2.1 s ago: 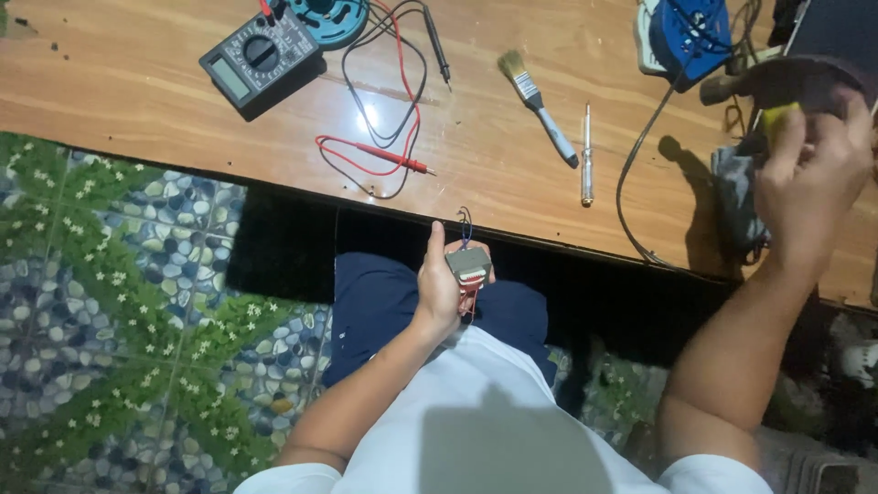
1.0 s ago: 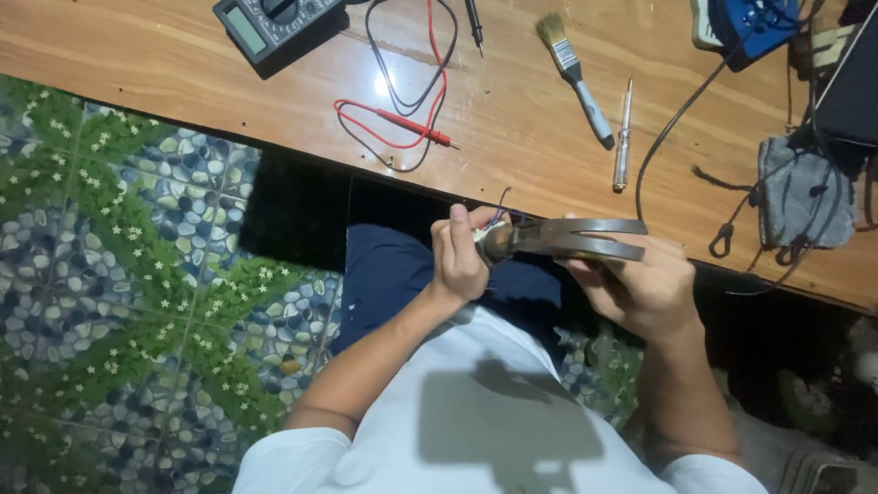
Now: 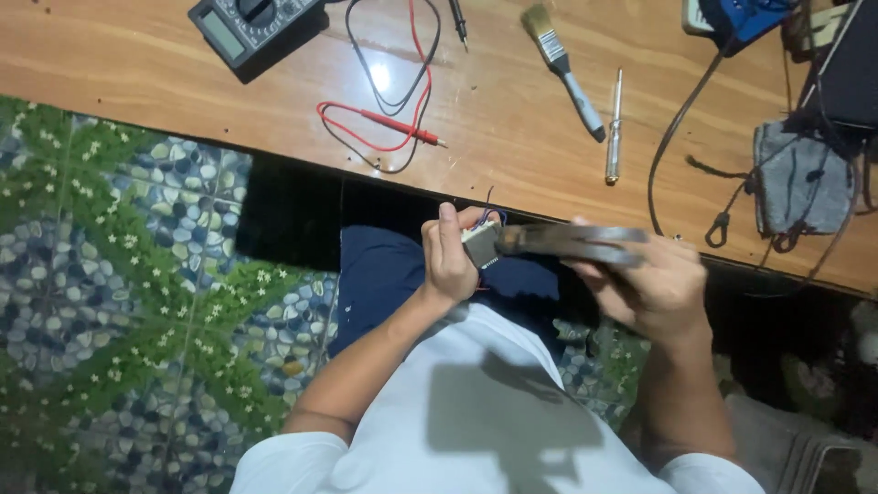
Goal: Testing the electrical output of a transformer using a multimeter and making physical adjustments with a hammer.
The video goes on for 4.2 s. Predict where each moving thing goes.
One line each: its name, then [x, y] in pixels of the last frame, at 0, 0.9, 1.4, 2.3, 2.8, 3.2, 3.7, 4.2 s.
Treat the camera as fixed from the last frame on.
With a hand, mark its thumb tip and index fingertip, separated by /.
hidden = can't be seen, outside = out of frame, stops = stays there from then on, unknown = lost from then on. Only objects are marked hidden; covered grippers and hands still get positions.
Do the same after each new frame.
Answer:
small grey transformer with wires: [481, 244] [485, 247] [482, 247] [506, 208] [527, 189] [522, 173] [522, 159] [520, 160]
claw hammer with yellow handle: [583, 251] [588, 255] [580, 264] [570, 178] [563, 156] [551, 147] [617, 150] [584, 163]
left hand: [445, 210]/[506, 228] [445, 210]/[506, 237] [442, 211]/[502, 236] [470, 183]/[502, 164] [507, 179]/[482, 122] [517, 211]/[473, 119] [547, 191]/[515, 124] [529, 168]/[510, 141]
right hand: [587, 251]/[595, 261] [586, 257]/[593, 259] [580, 265]/[581, 268] [521, 221]/[564, 176] [528, 198]/[538, 172] [524, 184]/[546, 170] [605, 165]/[620, 143] [575, 173]/[585, 178]

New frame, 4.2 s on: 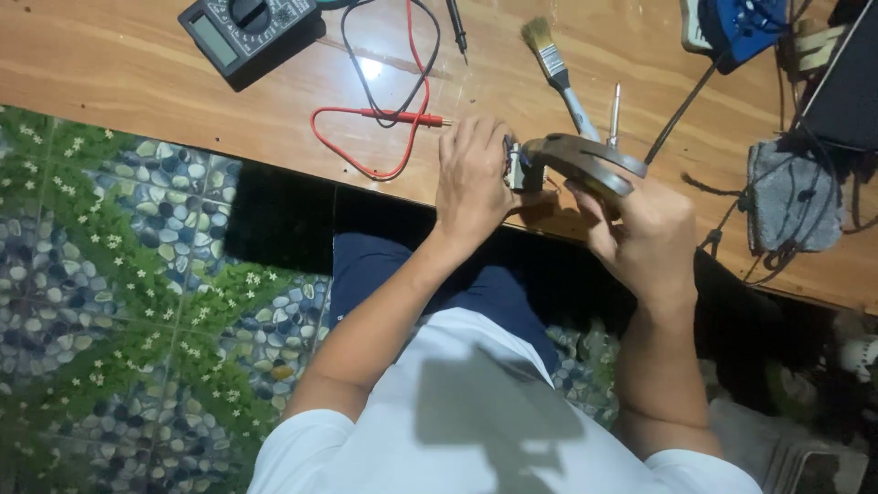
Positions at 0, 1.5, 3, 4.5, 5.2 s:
claw hammer with yellow handle: [590, 176] [591, 207] [614, 185] [619, 191] [610, 192]
left hand: [532, 177]/[515, 149] [504, 162]/[510, 145] [527, 209]/[458, 157] [538, 201]/[515, 143] [532, 197]/[518, 129]
right hand: [580, 185]/[590, 190] [580, 214]/[587, 214] [601, 199]/[617, 182] [599, 187]/[609, 213] [599, 191]/[600, 212]

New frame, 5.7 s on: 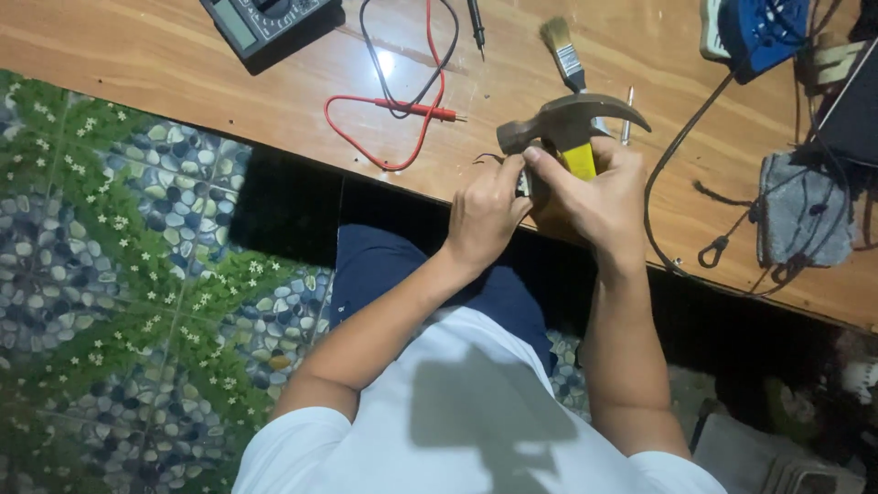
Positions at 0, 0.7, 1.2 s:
small grey transformer with wires: [530, 180] [535, 186] [540, 207]
claw hammer with yellow handle: [575, 144] [577, 178] [614, 211]
left hand: [530, 198]/[526, 154] [547, 218]/[528, 165] [550, 221]/[532, 178]
right hand: [538, 150]/[555, 158] [546, 181]/[561, 166] [591, 211]/[591, 226]

